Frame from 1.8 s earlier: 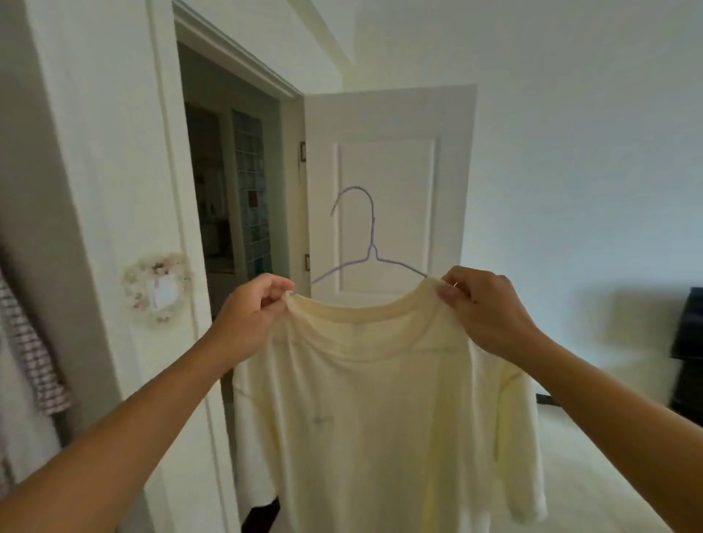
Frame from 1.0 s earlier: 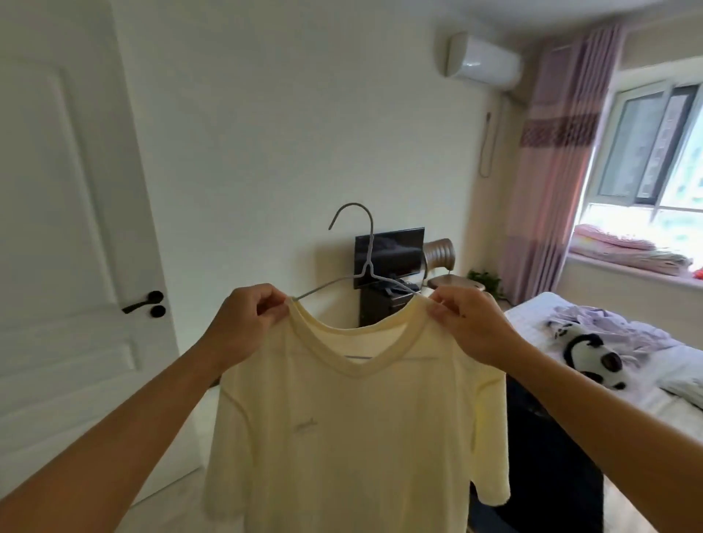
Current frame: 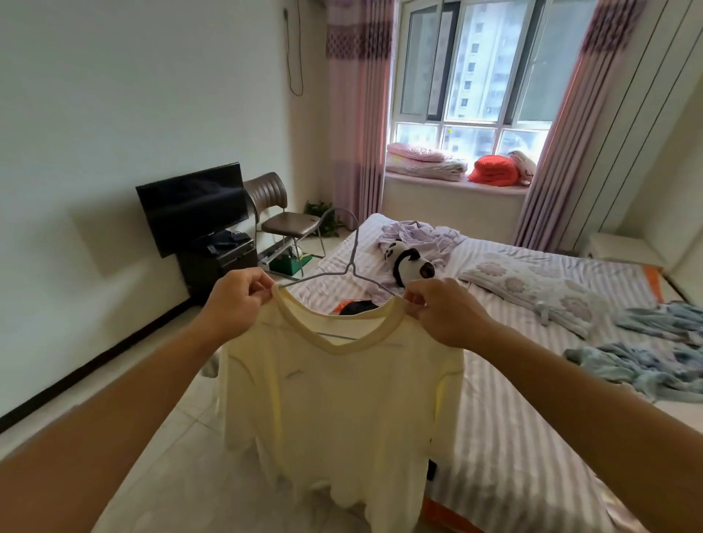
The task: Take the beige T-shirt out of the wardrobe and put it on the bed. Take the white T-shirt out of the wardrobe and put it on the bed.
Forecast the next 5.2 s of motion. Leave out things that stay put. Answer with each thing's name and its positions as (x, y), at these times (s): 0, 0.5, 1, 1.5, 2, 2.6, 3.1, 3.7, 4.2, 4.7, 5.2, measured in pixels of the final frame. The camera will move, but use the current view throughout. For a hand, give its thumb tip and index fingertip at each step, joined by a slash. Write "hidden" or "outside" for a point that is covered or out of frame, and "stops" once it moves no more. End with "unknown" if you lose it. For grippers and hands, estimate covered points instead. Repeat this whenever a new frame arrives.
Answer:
plain beige T-shirt on hanger: (343, 404) (368, 335) (376, 301) (393, 295) (389, 308) (386, 327) (379, 335) (379, 335) (379, 335) (379, 335) hidden
left hand: (273, 291)/(277, 292) (325, 280)/(327, 280) (348, 263)/(352, 262) (367, 263)/(370, 266) (367, 282)/(372, 278) (371, 306)/(370, 294) (385, 283)/(382, 275) (371, 240)/(363, 227) (345, 229)/(332, 218) (286, 254)/(254, 243) (45, 477)/outside
right hand: (403, 300)/(407, 307) (411, 286)/(410, 289) (417, 269)/(416, 272) (423, 271)/(422, 273) (409, 290)/(407, 286) (399, 308)/(403, 300) (396, 280)/(399, 274) (384, 236)/(390, 230) (374, 224)/(370, 210) (321, 241)/(304, 223) (143, 378)/(87, 339)

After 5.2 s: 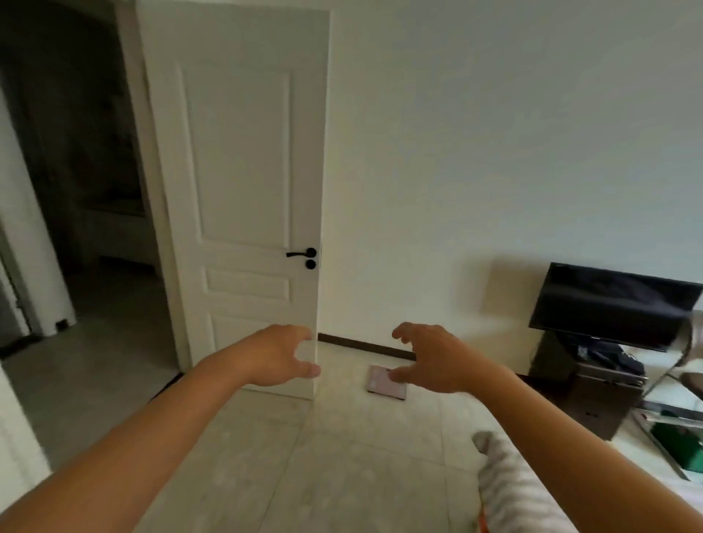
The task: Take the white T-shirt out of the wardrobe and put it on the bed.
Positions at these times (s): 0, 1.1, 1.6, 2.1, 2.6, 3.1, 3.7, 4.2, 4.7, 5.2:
left hand: (324, 367)/(313, 328) outside outside outside unknown
right hand: (385, 371)/(390, 329) outside outside outside outside outside outside outside outside outside

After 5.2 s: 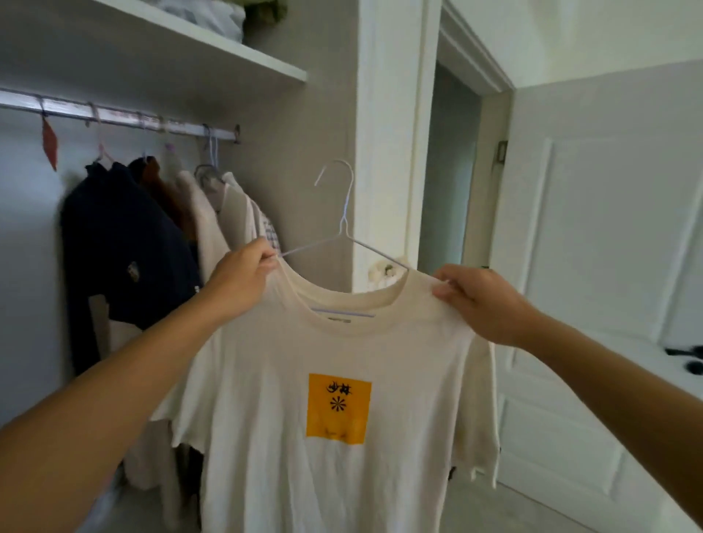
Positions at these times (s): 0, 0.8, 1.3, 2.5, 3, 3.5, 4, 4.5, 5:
white T-shirt with orange print on hanger: (335, 418) outside outside hidden hidden hidden hidden hidden hidden
left hand: (272, 257)/(268, 266) (691, 349)/(689, 358) outside unknown
right hand: (433, 281)/(432, 294) outside outside unknown

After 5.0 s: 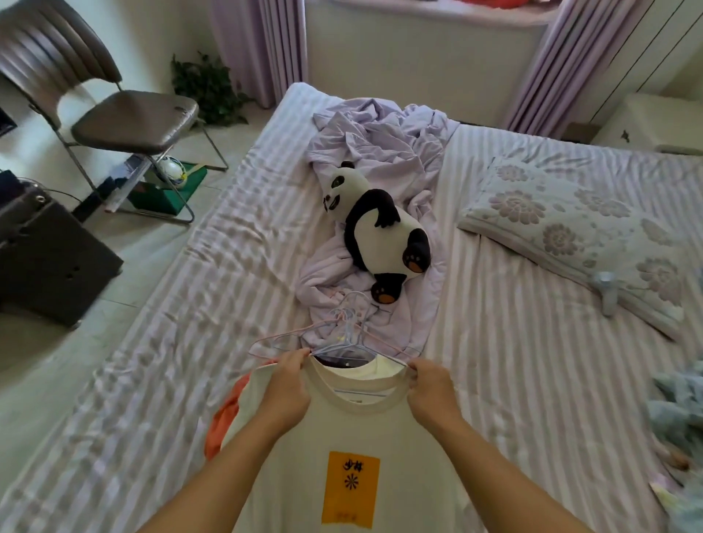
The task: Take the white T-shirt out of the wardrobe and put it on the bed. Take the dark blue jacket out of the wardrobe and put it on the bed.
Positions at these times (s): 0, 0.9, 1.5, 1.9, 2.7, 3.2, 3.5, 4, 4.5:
white T-shirt with orange print on hanger: (351, 478) (348, 474) (341, 456) (341, 456) (341, 456) hidden hidden hidden hidden
left hand: (298, 381)/(308, 350) (337, 374)/(337, 334) (284, 500)/(276, 387) unknown
right hand: (421, 388)/(406, 385) (390, 369)/(390, 358) (399, 505)/(411, 393) unknown

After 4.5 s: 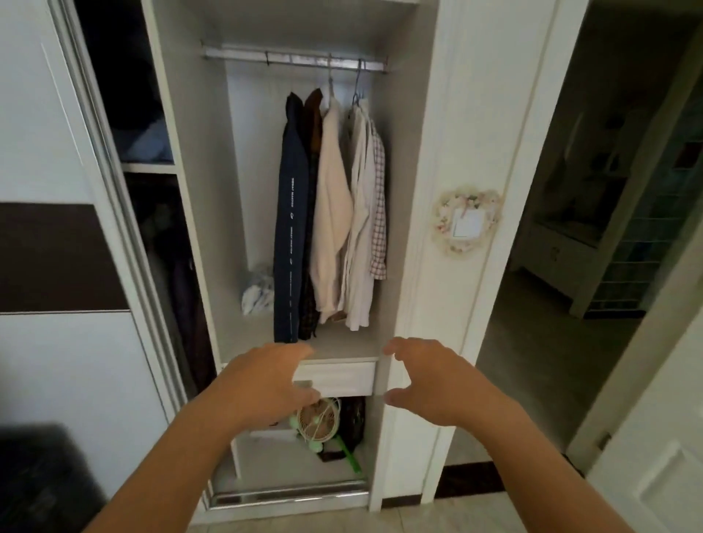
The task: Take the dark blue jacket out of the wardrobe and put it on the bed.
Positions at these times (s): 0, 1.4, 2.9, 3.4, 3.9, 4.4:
dark blue and white jacket on hanger: (292, 225) (292, 225) (323, 214) (360, 244) (458, 339) outside
left hand: (324, 389)/(321, 346) (268, 155)/(267, 150) (274, 137)/(274, 111) (317, 131)/(323, 122) (410, 166)/(402, 172) outside
right hand: (382, 389)/(380, 345) (277, 116)/(293, 121) (316, 107)/(328, 109) (360, 126)/(370, 130) (542, 192)/(547, 205) unknown

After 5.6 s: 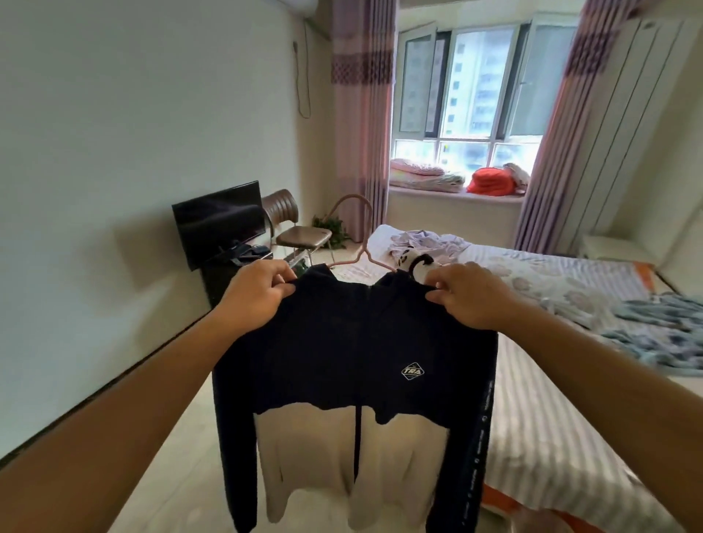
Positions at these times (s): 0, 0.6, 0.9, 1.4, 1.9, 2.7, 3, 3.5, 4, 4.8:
dark blue and white jacket on hanger: (357, 390) (412, 351) (414, 339) (409, 319) (413, 323) (406, 353) (402, 360) stops
left hand: (295, 286)/(299, 284) (374, 278)/(377, 277) (381, 270)/(383, 269) (385, 255)/(387, 255) (393, 260)/(397, 258) (403, 300)/(397, 293) (404, 307)/(397, 297) (407, 287)/(403, 281) (403, 247)/(400, 240) (385, 244)/(367, 229)
right hand: (426, 293)/(425, 292) (462, 284)/(460, 283) (455, 276)/(454, 275) (443, 258)/(443, 261) (447, 266)/(442, 268) (420, 301)/(429, 296) (420, 308)/(428, 300) (418, 287)/(424, 283) (411, 242)/(415, 237) (400, 239)/(392, 226)

